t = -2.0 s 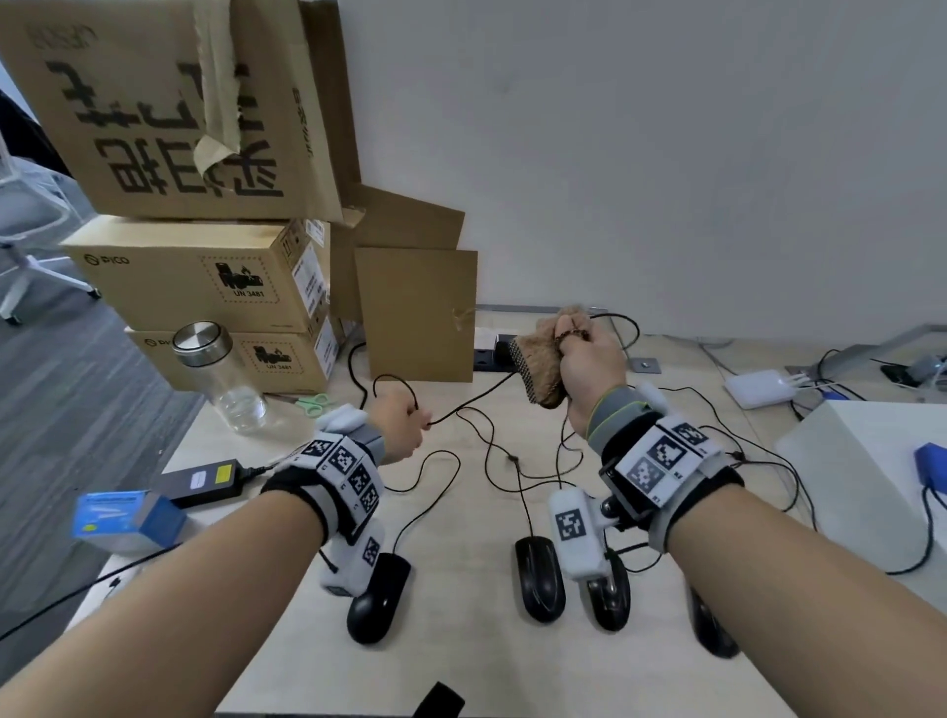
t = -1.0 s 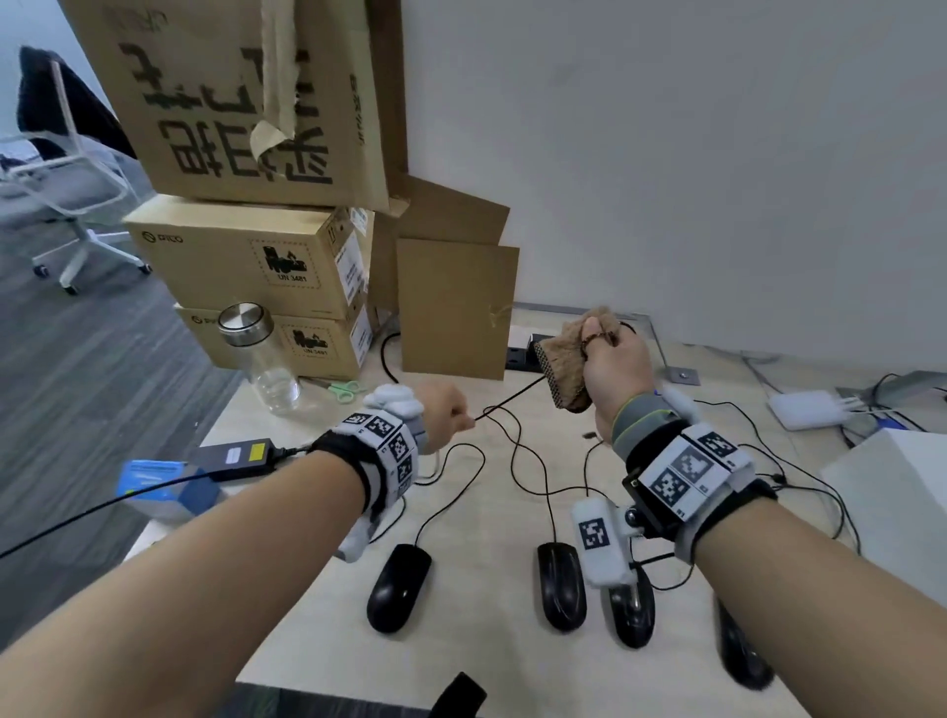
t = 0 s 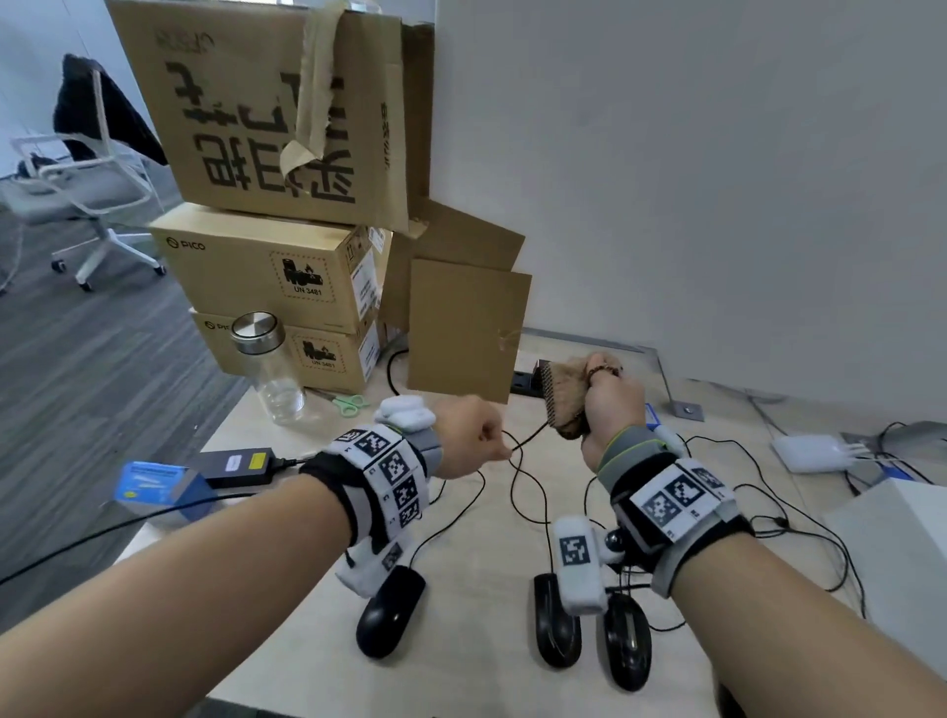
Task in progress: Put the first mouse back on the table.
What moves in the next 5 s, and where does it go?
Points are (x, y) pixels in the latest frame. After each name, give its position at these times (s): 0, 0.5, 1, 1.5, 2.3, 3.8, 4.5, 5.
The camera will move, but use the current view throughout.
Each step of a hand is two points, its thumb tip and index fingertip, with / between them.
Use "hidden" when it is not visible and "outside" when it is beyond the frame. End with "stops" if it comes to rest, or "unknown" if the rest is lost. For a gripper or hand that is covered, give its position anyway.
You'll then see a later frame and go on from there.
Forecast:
brown cloth: (565, 394) (531, 411) (554, 411) (522, 439) (520, 419) (505, 437) (499, 429) (483, 399)
black wired mouse: (391, 611) (391, 611) (391, 611) (391, 611) (382, 620) (360, 631) (374, 613) (370, 618)
left hand: (514, 444)/(489, 450) (508, 408)/(516, 409) (527, 420)/(501, 441) (517, 379)/(520, 390) (504, 393)/(503, 415) (482, 400)/(485, 421) (466, 407)/(463, 427) (475, 407)/(455, 422)
right hand: (589, 361)/(574, 364) (552, 368)/(536, 370) (576, 366)/(560, 371) (537, 381)/(516, 390) (542, 371)/(516, 370) (502, 389)/(479, 390) (529, 393)/(479, 382) (489, 368)/(480, 384)

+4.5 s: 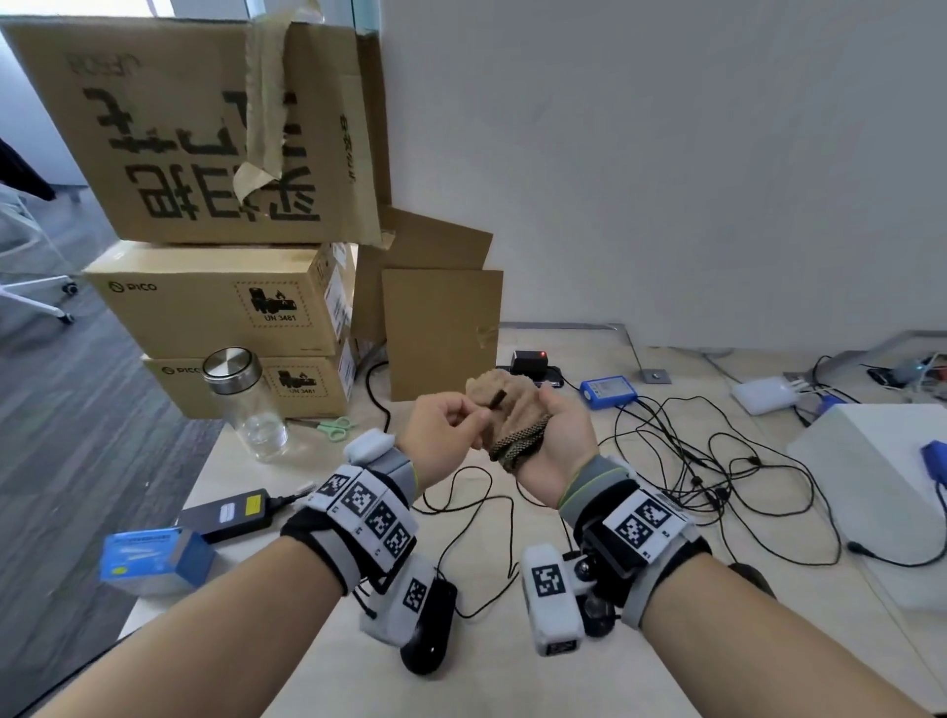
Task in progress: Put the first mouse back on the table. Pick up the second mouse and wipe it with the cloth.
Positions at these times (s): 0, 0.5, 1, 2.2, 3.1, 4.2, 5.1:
brown cloth: (516, 423) (500, 397) (567, 436) (661, 526) (601, 363) (599, 351) (611, 348)
black wired mouse: (583, 596) (583, 596) (583, 596) (590, 579) (600, 411) (594, 391) (590, 379)
left hand: (485, 408)/(487, 428) (491, 407)/(480, 425) (450, 476)/(440, 487) (625, 602)/(558, 573) (579, 376)/(595, 387) (566, 349)/(590, 355) (601, 400)/(564, 328)
right hand: (540, 384)/(488, 382) (504, 367)/(492, 384) (581, 413)/(567, 430) (670, 515)/(660, 523) (616, 374)/(594, 362) (605, 355)/(591, 350) (609, 348)/(599, 346)

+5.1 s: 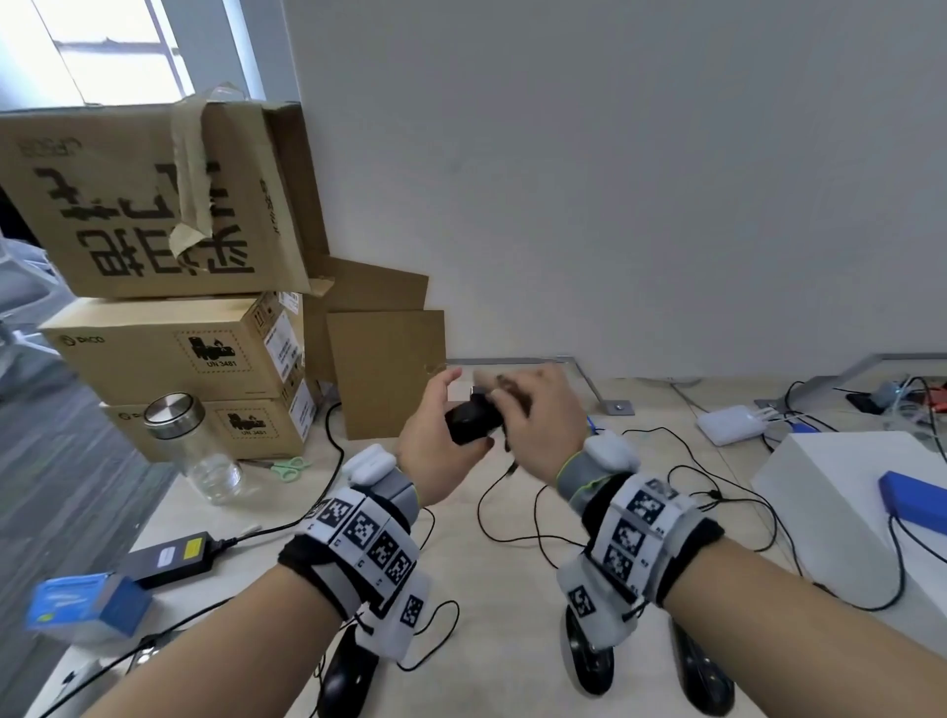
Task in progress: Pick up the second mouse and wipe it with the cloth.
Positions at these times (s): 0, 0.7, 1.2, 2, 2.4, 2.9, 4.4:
brown cloth: (499, 388) (517, 391) (501, 377) (524, 378) (511, 354) (496, 366) (478, 384)
black wired mouse: (473, 419) (467, 410) (467, 401) (480, 407) (471, 402) (471, 416) (462, 413)
left hand: (491, 440)/(456, 369) (476, 419)/(459, 377) (456, 380)/(473, 385) (462, 387)/(475, 395) (478, 393)/(476, 385) (414, 359)/(483, 393) (479, 424)/(434, 332)
right hand: (494, 388)/(489, 386) (523, 382)/(518, 384) (503, 390)/(501, 360) (521, 370)/(524, 380) (519, 358)/(511, 356) (505, 378)/(497, 367) (491, 394)/(483, 389)

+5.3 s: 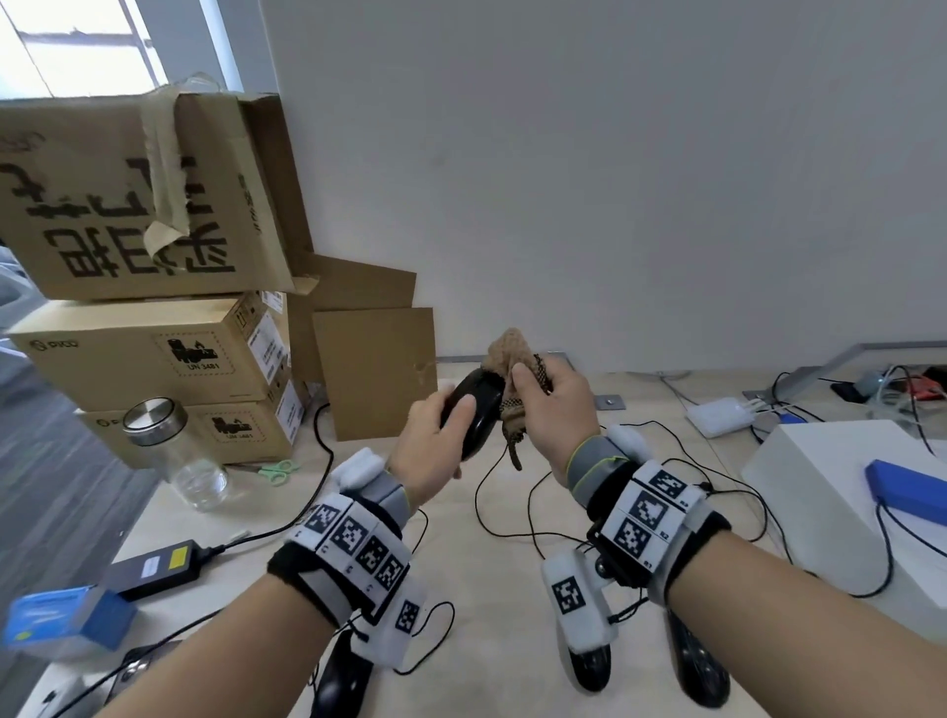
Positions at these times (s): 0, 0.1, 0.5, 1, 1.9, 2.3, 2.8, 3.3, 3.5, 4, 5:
brown cloth: (512, 370) (509, 368) (466, 380) (446, 412) (485, 396) (504, 386) (526, 374) (526, 403) (500, 411) (486, 384) (467, 411)
black wired mouse: (473, 410) (471, 405) (457, 424) (453, 408) (468, 430) (476, 437) (483, 429) (489, 442) (478, 434) (475, 435) (467, 434)
left hand: (472, 398)/(468, 393) (483, 404)/(451, 367) (441, 385)/(476, 398) (458, 402)/(462, 408) (459, 389)/(487, 407) (461, 402)/(500, 427) (458, 398)/(506, 426) (472, 410)/(508, 437) (469, 401)/(512, 420) (461, 389)/(493, 412) (465, 395)/(494, 407)
right hand: (519, 365)/(512, 382) (514, 364)/(505, 378) (473, 410)/(459, 383) (449, 435)/(444, 422) (490, 403)/(488, 402) (504, 382)/(505, 389) (536, 370)/(538, 389) (526, 404)/(532, 412) (497, 421)/(508, 428) (488, 405)/(482, 392) (473, 426)/(468, 416)

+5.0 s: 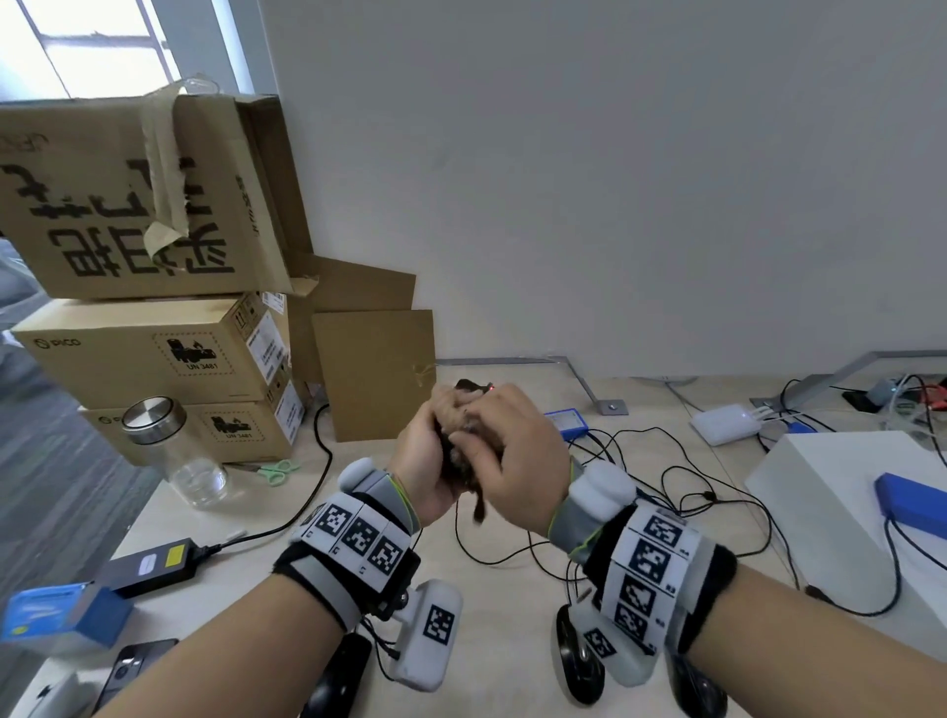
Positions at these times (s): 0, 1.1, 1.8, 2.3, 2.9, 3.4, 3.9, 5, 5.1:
brown cloth: (456, 417) (450, 400) (467, 416) (514, 388) (527, 379) (514, 384) (439, 429) (518, 387) (534, 386)
black wired mouse: (456, 441) (458, 426) (455, 450) (470, 434) (467, 435) (450, 428) (457, 426) (487, 426) (483, 430)
left hand: (456, 401)/(484, 414) (448, 374)/(488, 402) (459, 398)/(490, 431) (459, 399)/(491, 435) (464, 412)/(479, 436) (465, 416)/(451, 408) (400, 380)/(492, 405) (504, 443)/(501, 417) (499, 452)/(492, 418)
right hand: (460, 434)/(457, 423) (455, 423)/(454, 404) (465, 439)/(463, 423) (516, 395)/(531, 414) (531, 384)/(530, 382) (525, 395)/(519, 395) (464, 464)/(444, 431) (537, 396)/(522, 395) (554, 389)/(538, 392)

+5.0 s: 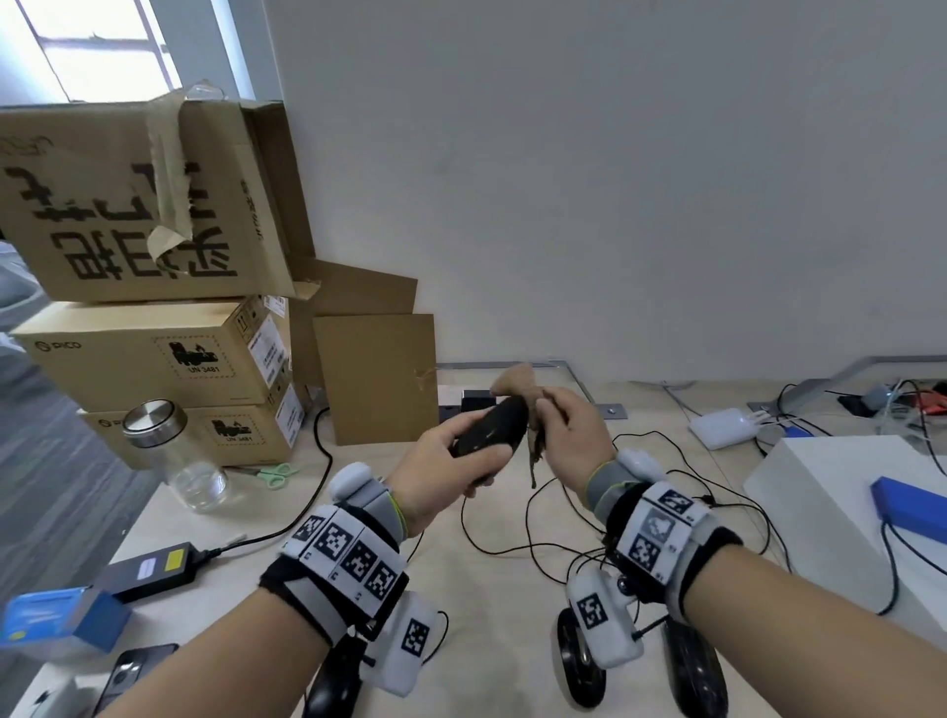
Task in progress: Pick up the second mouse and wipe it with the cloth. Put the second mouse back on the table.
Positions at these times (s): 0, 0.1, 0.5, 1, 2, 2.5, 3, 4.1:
brown cloth: (521, 391) (536, 390) (451, 424) (544, 436) (524, 492) (527, 478) (539, 479) (557, 454)
black wired mouse: (491, 429) (486, 434) (466, 434) (442, 433) (455, 478) (480, 483) (485, 551) (467, 696)
left hand: (508, 447)/(505, 420) (502, 455)/(496, 421) (469, 446)/(463, 452) (442, 425)/(447, 438) (458, 466)/(464, 464) (492, 477)/(488, 475) (490, 550)/(486, 543) (479, 701)/(445, 689)
right hand: (539, 400)/(525, 399) (556, 393)/(540, 396) (477, 454)/(459, 422) (561, 415)/(547, 423) (509, 468)/(481, 446) (513, 430)/(512, 454) (534, 442)/(530, 461) (547, 406)/(539, 430)

